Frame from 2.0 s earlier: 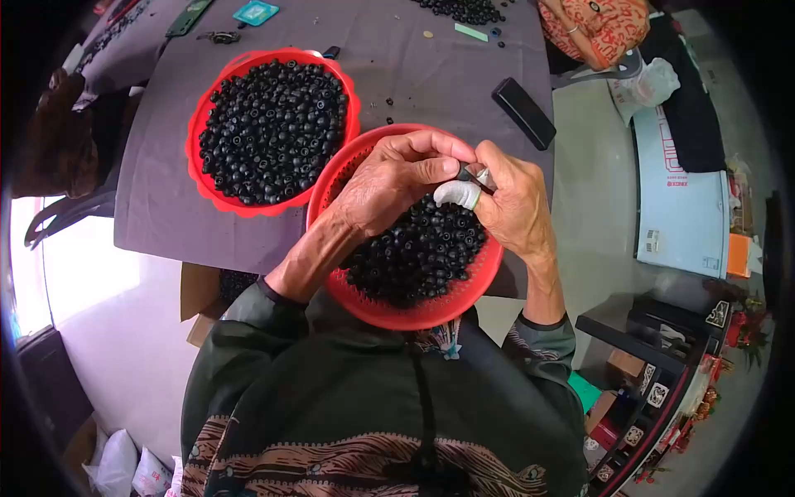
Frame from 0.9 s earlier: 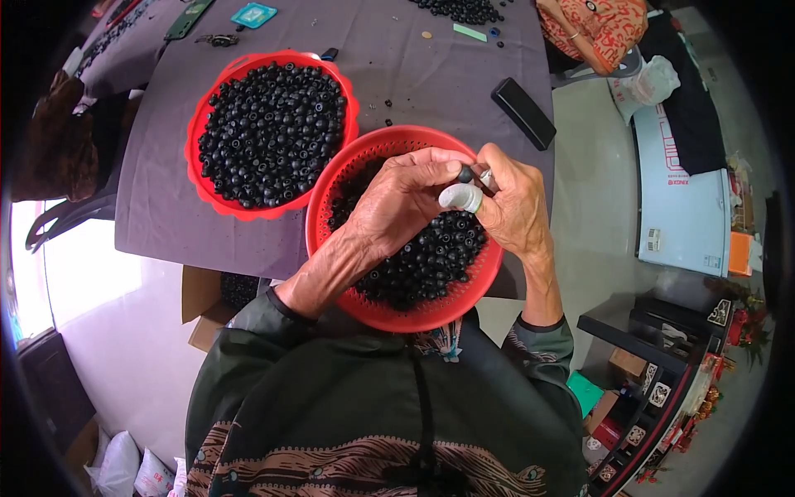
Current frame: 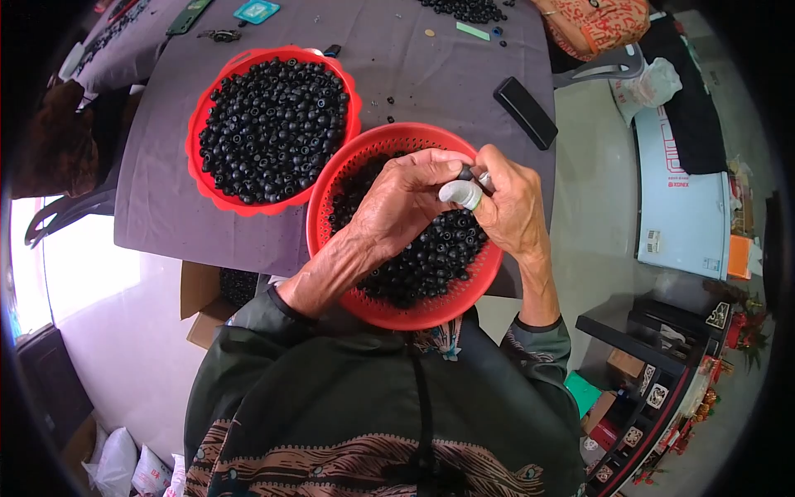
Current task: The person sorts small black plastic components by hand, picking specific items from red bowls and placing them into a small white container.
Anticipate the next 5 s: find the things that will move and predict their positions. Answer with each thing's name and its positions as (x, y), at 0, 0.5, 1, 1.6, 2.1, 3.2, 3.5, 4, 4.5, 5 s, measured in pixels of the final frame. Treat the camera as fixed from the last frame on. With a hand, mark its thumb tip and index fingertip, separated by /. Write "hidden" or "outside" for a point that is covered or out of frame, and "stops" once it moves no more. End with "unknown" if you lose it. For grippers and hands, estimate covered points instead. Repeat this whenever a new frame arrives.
small trimming knife with taped handle: (483, 179) (478, 178) (490, 193) (488, 189) (490, 189) (466, 204) (463, 200) stops
left hand: (452, 162)/(466, 165) (454, 160)/(467, 161) (466, 178)/(466, 175) (311, 150)/(304, 139) (246, 168)/(243, 161) (270, 123)/(250, 99) (284, 120)/(265, 97) (286, 123)/(280, 111) (231, 89)/(260, 88) (231, 88)/(261, 82)
right hand: (451, 182)/(478, 175) (441, 184)/(476, 174) (461, 184)/(479, 174) (458, 180)/(479, 176) (463, 179)/(480, 181) (437, 206)/(459, 202) stops

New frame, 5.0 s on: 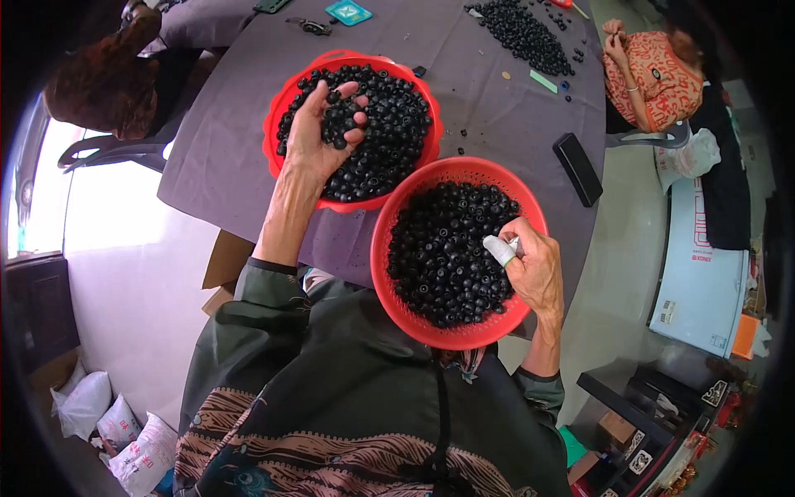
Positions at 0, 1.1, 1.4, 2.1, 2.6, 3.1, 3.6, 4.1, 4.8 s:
small trimming knife with taped handle: (513, 245) (513, 241) (541, 213) (533, 218) (551, 219) (562, 218) (546, 218) stops
handful of black plastic beads: (339, 122) (368, 132) (454, 178) (488, 214) (488, 218) (490, 224) (487, 227) stops
black plastic bead: hidden hidden hidden (510, 199) (525, 203) (529, 205) (529, 212) stops
left hand: (325, 82)/(354, 85) (365, 99)/(383, 99) (468, 141)/(488, 149) (507, 180)/(522, 190) (517, 188)/(518, 205) (518, 191)/(527, 206) stops
right hand: (491, 240)/(509, 241) (490, 234)/(509, 236) (513, 201)/(527, 201) (512, 207)/(523, 197) (519, 214)/(532, 196) (526, 217)/(548, 206) (516, 224)/(540, 216) (523, 218)/(538, 212) (524, 220)/(541, 214)

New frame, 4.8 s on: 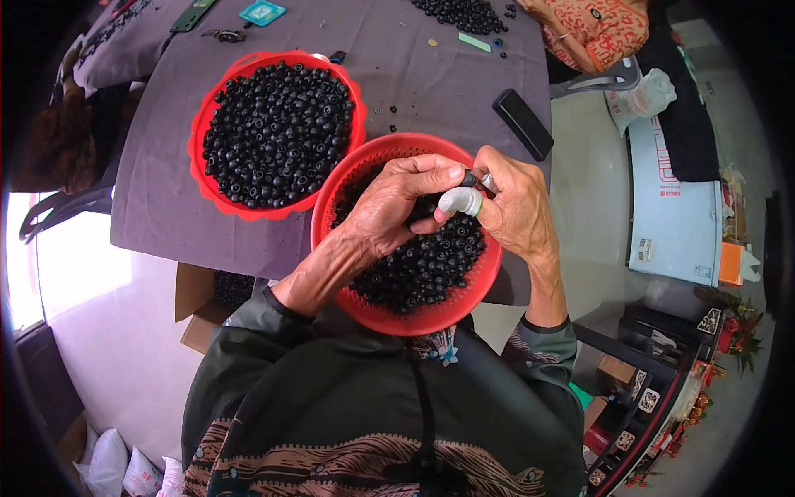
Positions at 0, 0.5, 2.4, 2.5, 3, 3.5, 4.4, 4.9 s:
black plastic bead: hidden hidden (451, 177) (451, 174) (458, 174) (464, 175) (473, 184) (473, 183)
left hand: (454, 165)/(468, 178) (457, 167)/(468, 180) (441, 161)/(452, 171) (439, 159)/(450, 168) (452, 171)/(455, 179) (451, 166)/(463, 172) (461, 172)/(474, 177) (463, 170)/(476, 177)
right hand: (466, 188)/(483, 178) (456, 189)/(478, 182) (460, 184)/(469, 172) (457, 185)/(463, 168) (461, 186)/(466, 166) (464, 186)/(480, 168) (461, 199)/(483, 185) (464, 193)/(482, 180)

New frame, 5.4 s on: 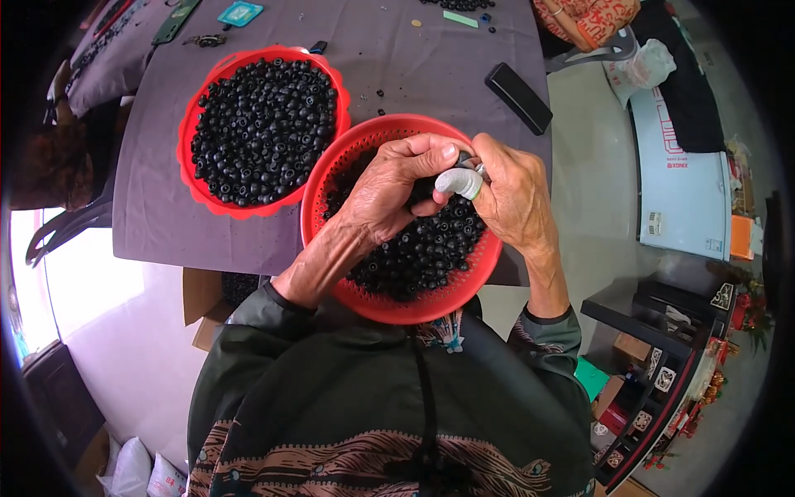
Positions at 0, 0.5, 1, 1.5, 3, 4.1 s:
small trimming knife with taped handle: (479, 169) (485, 167) (481, 169) (500, 169) (488, 172) (478, 175)
right hand: (452, 170)/(478, 161) (473, 178)/(480, 161) (454, 172)/(478, 163) (471, 172)/(494, 174) (452, 175)/(485, 169) (452, 172)/(476, 171)

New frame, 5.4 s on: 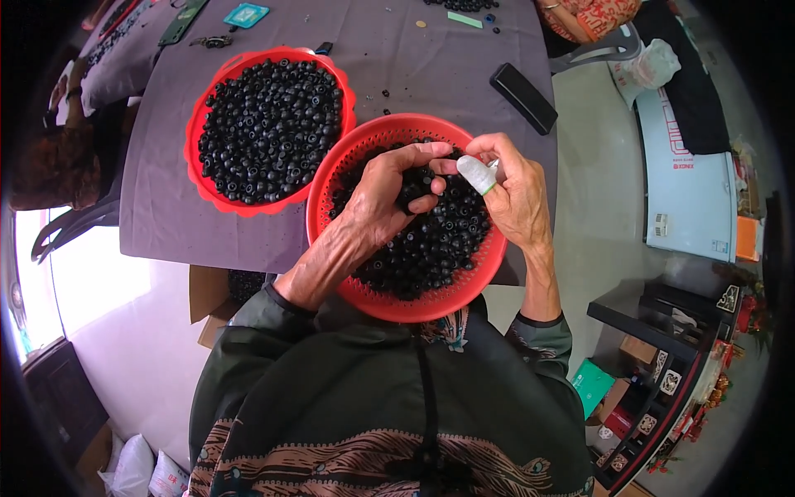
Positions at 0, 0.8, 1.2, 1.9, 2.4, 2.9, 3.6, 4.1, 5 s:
black plastic bead: hidden (458, 150) (458, 150) (453, 155) (462, 166) (462, 168) (463, 167) stops
left hand: (425, 150)/(448, 152) (439, 141)/(454, 147) (444, 143)/(460, 144) (439, 148)/(453, 143) (452, 161)/(461, 152) (455, 161)/(461, 154) (454, 160)/(462, 152) (452, 156)/(463, 151) (450, 150)/(462, 148)
right hand: (463, 167)/(474, 151) (456, 160)/(466, 147) (464, 165)/(476, 153) (459, 165)/(487, 164) (436, 195)/(482, 167) (437, 194)/(482, 166) (443, 184)/(478, 165) (447, 183)/(482, 163) (452, 173)/(470, 159)

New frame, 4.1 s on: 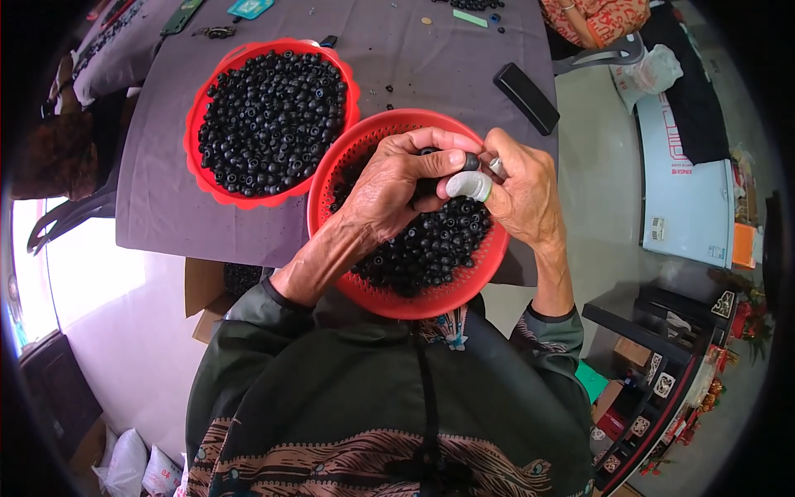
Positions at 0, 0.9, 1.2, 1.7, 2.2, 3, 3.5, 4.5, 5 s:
right hand: (451, 178)/(486, 159) (456, 169)/(474, 156) (457, 169)/(482, 155) (446, 173)/(479, 155) (467, 165)/(477, 149) (451, 187)/(492, 164) (444, 187)/(492, 160) (458, 171)/(482, 157) (449, 187)/(497, 158)

